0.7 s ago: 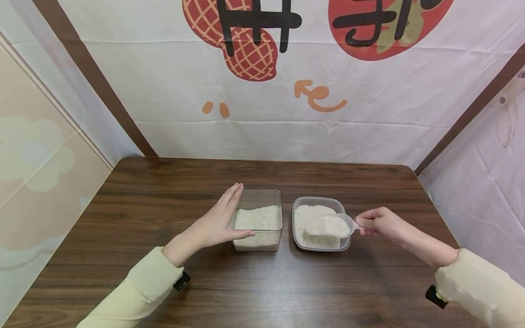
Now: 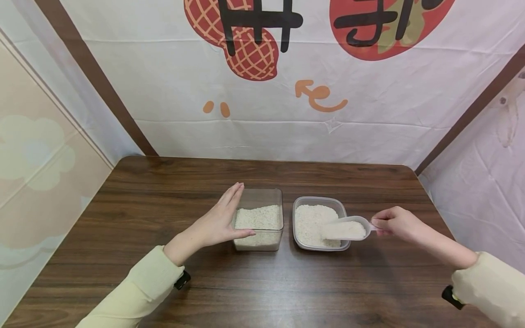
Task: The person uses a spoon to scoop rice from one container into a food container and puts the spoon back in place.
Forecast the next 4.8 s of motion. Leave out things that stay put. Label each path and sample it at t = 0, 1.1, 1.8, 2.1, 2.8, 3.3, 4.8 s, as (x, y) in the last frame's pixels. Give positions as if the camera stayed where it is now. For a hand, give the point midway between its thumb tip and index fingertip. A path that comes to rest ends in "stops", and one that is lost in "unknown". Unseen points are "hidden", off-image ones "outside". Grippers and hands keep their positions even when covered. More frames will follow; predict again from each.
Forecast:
translucent plastic scoop: (349, 229) (364, 219) (355, 200) (349, 196) (326, 190) (305, 194) hidden
right hand: (361, 224) (375, 215) (366, 197) (360, 192) (340, 186) (318, 189) unknown

